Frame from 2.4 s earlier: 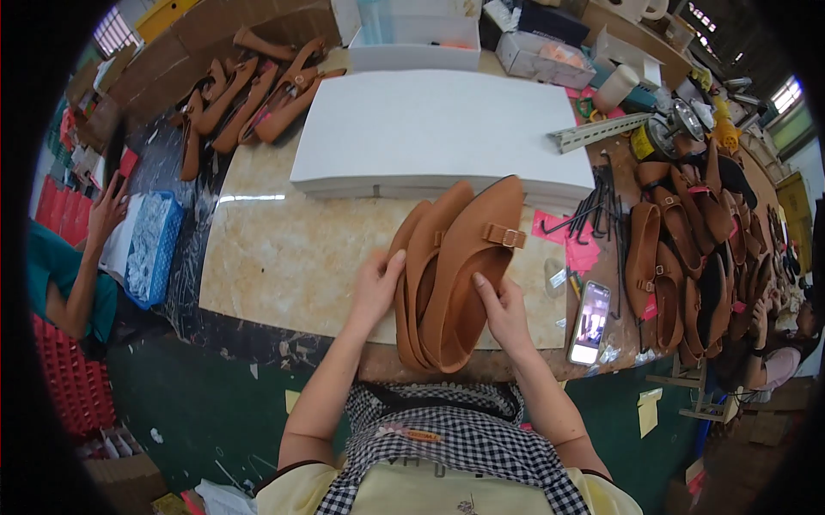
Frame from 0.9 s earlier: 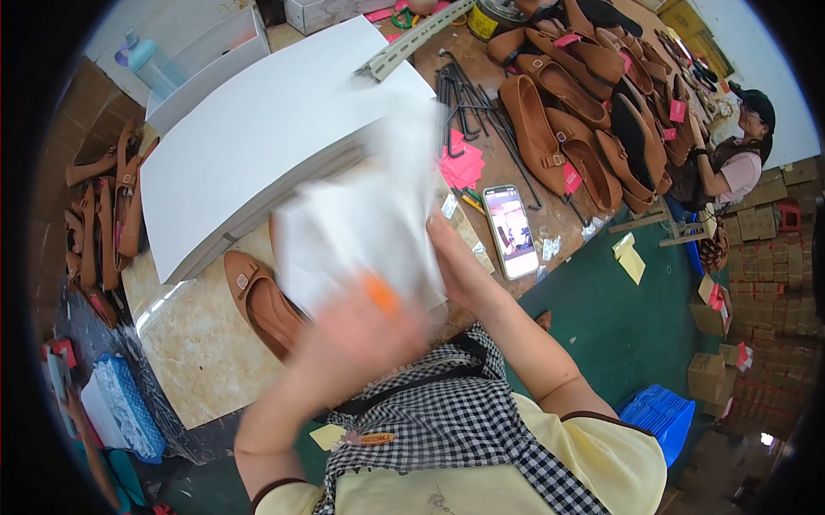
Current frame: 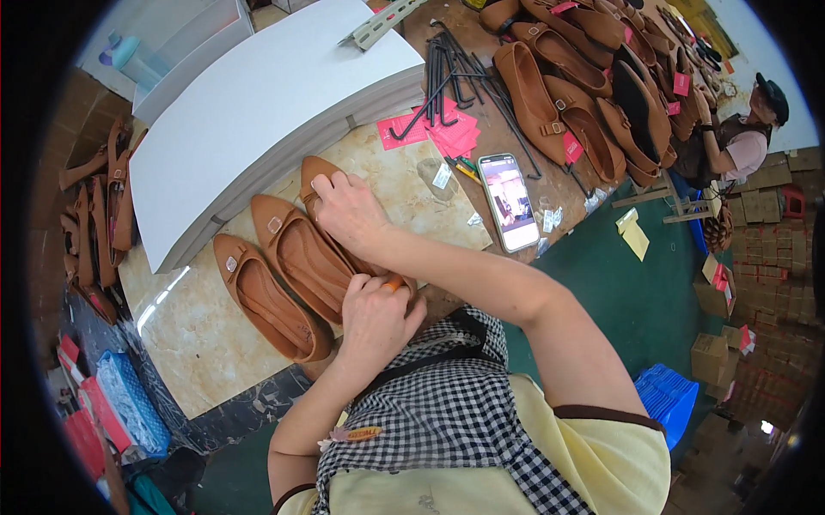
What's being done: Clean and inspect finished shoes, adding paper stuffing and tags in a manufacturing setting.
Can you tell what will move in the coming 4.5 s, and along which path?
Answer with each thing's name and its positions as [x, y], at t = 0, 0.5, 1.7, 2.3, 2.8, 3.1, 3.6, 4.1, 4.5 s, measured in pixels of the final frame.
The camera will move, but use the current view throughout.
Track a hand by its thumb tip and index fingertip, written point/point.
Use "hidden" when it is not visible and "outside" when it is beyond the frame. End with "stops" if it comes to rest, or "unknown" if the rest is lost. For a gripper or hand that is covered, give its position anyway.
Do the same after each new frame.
brown buckled flat shoe: [271, 299] [271, 299] [271, 299] [271, 299] [271, 299] [271, 299] [271, 299] [254, 300] [265, 299]
white stuffing paper: hidden hidden [324, 236] [297, 252] [287, 238] stops
white stuffing paper: hidden hidden hidden hidden [265, 112] [275, 121] [275, 307] [254, 293] [242, 285]
left hand: [419, 303]/[400, 301] [326, 190]/[309, 161] [341, 298]/[337, 283] [385, 321]/[369, 318] [243, 137]/[232, 108] [290, 179]/[279, 156] [260, 289]/[246, 259] [346, 337]/[333, 331] [335, 338]/[324, 332]
right hand: [347, 222]/[338, 203] [346, 218]/[345, 180] [323, 263]/[306, 226] [306, 250]/[290, 207] [331, 257]/[323, 225] [379, 239]/[383, 188] [303, 329]/[251, 275] [260, 291]/[255, 284] [248, 278]/[230, 246]

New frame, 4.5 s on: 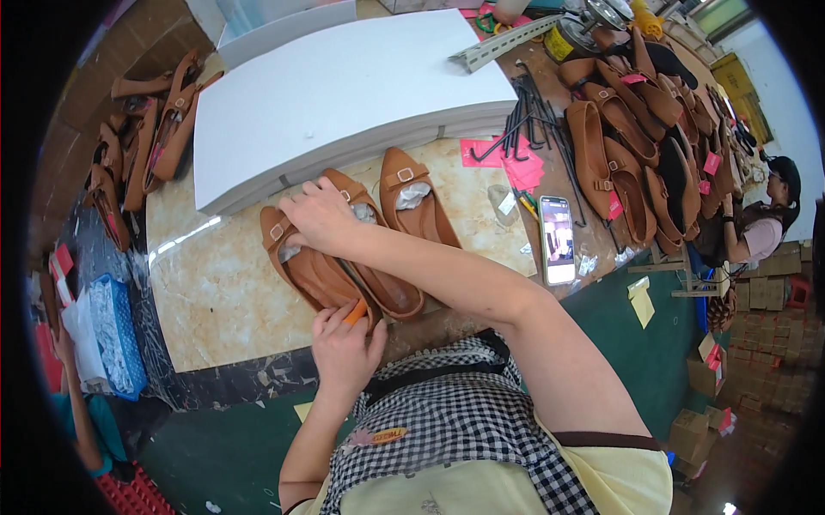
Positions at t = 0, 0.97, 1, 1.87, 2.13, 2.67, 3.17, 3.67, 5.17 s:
brown buckled flat shoe: [316, 270] [308, 229] [309, 230] [311, 266] [254, 292] [258, 299] stops
brown buckled flat shoe: [380, 264] [380, 264] [380, 264] [380, 264] [380, 264] [355, 258] [326, 240] [342, 263] [292, 307]
brown buckled flat shoe: [418, 210] [418, 210] [418, 210] [418, 210] [418, 210] [418, 210] [418, 210] [418, 210] [356, 256]
white stuffing paper: [412, 196] [412, 196] [412, 196] [412, 196] [412, 196] [412, 196] [412, 196] [412, 196] [338, 211]
white stuffing paper: [363, 214] [363, 214] [363, 214] [363, 214] [363, 214] [343, 226] [327, 211] [331, 230] hidden
white stuffing paper: [290, 251] [295, 186] [298, 188] [292, 218] hidden hidden hidden hidden hidden
black plastic shoe rod: hidden [350, 240] [356, 240] [322, 284] [301, 295] [257, 318] stops
black plastic shoe rod: hidden hidden hidden hidden hidden [543, 140] [349, 239] [358, 288] [293, 318]
left hand: [375, 327]/[365, 319] [284, 268]/[306, 238] [283, 269]/[306, 238] [286, 295]/[313, 276] [281, 283]/[247, 265] [326, 281]/[354, 272] [309, 271]/[338, 251] [315, 282]/[332, 273] [319, 288]/[359, 262]
right hand: [299, 246]/[290, 210] [403, 291]/[386, 249] [397, 293]/[381, 249] [381, 264]/[372, 248] [523, 130]/[533, 134] [540, 170]/[547, 160] [397, 283]/[381, 255] [409, 256]/[402, 240] [528, 148]/[531, 159]

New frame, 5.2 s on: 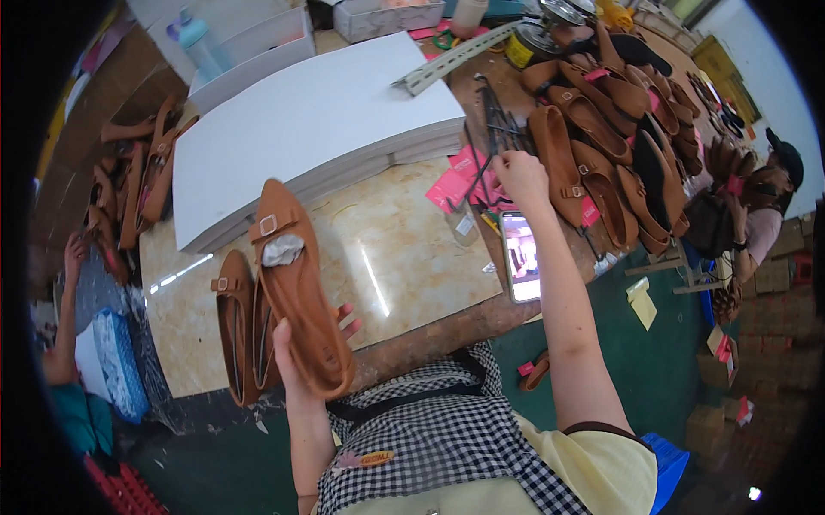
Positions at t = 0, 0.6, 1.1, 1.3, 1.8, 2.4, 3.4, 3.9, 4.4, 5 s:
brown buckled flat shoe: [236, 328] [236, 328] [236, 328] [236, 328] [158, 310] hidden hidden hidden hidden hidden
brown buckled flat shoe: [264, 337] [264, 337] [264, 337] [259, 314] [168, 307] hidden hidden hidden hidden hidden
brown buckled flat shoe: [300, 290] [269, 282] [305, 295] [318, 318] [198, 342] hidden hidden hidden hidden hidden
white stuffing paper: [282, 250] [256, 245] [288, 244] hidden hidden hidden hidden hidden hidden hidden
black plastic shoe rod: [264, 348] [264, 348] [264, 348] [252, 336] hidden hidden hidden hidden hidden hidden
black plastic shoe rod: [491, 148] [298, 279] [318, 303] [333, 323] hidden hidden hidden hidden hidden hidden
brown buckled flat shoe with pink tag: hidden hidden hidden hidden hidden hidden [527, 109] [476, 150] [309, 296] [289, 289]
brown buckled flat shoe: [557, 165] [557, 165] [557, 165] [557, 165] [557, 165] [557, 165] [557, 165] [557, 151] [365, 292] [345, 273]
left hand: [278, 319]/[317, 293] [262, 312]/[281, 284] [300, 310]/[320, 288] [314, 329]/[288, 302] [184, 335]/[178, 337] [296, 53]/[298, 38] [501, 163]/[522, 120] [448, 244]/[444, 226] [335, 373]/[326, 361] [391, 356]/[383, 345]
right hand: [488, 163]/[494, 174] [342, 327]/[330, 303] [333, 330]/[327, 300] [405, 268]/[394, 238] [332, 352]/[312, 343] [256, 287]/[166, 243] [656, 201]/[661, 183] [552, 176]/[558, 159] [401, 282]/[388, 273] [642, 184]/[634, 175]

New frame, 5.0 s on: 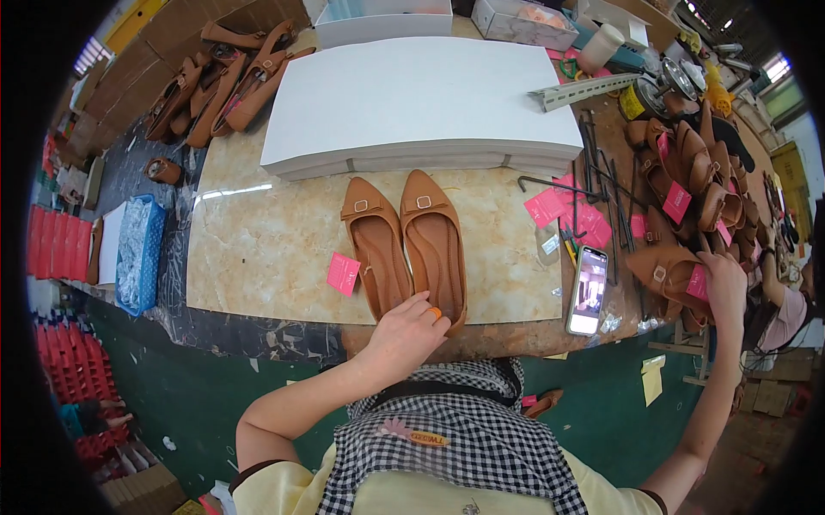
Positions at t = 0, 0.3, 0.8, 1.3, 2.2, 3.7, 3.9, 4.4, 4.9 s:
brown buckled flat shoe with pink tag: [677, 277] [529, 265] [484, 251] [483, 246] [481, 236] [488, 242] stops
white stuffing paper: hidden hidden hidden [505, 229] [471, 224] [493, 218] stops
white stuffing paper: hidden hidden hidden hidden hidden [452, 223] [436, 253] [424, 228] [423, 225]
left hand: [442, 342]/[439, 329] [428, 327]/[417, 314] [456, 197]/[455, 153] [490, 272]/[480, 262] [509, 341]/[501, 302] [435, 242]/[433, 221] [471, 331]/[454, 328] [466, 331]/[443, 327] [469, 175]/[461, 157]
right hand: [707, 263]/[703, 253] [557, 269]/[559, 250] [510, 262]/[517, 244] [553, 249]/[539, 221] [486, 237]/[483, 217] [447, 249]/[452, 194] [444, 255]/[430, 225] [434, 229]/[440, 190] [518, 264]/[527, 226]

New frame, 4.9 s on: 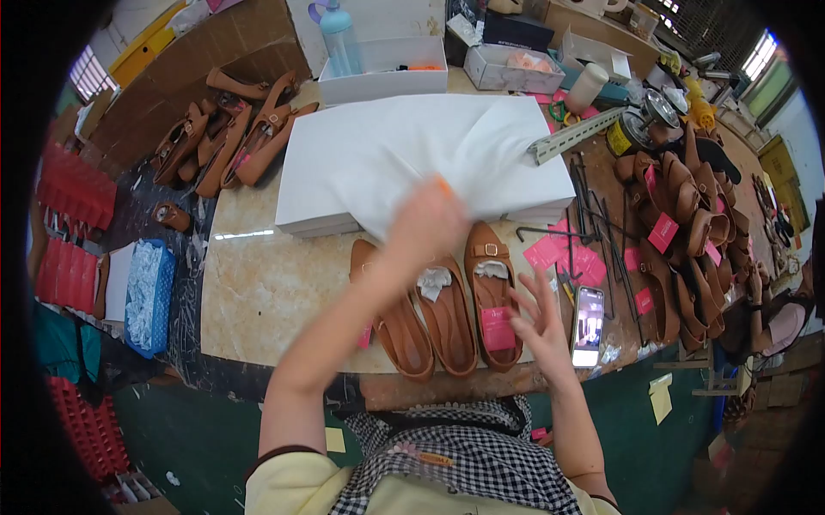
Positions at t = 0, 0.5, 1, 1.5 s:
brown buckled flat shoe with pink tag: [397, 322] [397, 322] [380, 304] [394, 313]
white stuffing paper: [419, 167] [400, 338] [391, 309] [384, 287]
left hand: [473, 236]/[465, 219] [382, 305]/[377, 284] [442, 379]/[429, 370] [379, 358]/[372, 342]
right hand: [520, 311]/[526, 276] [413, 353]/[406, 284] [375, 298]/[374, 290] [442, 263]/[438, 241]

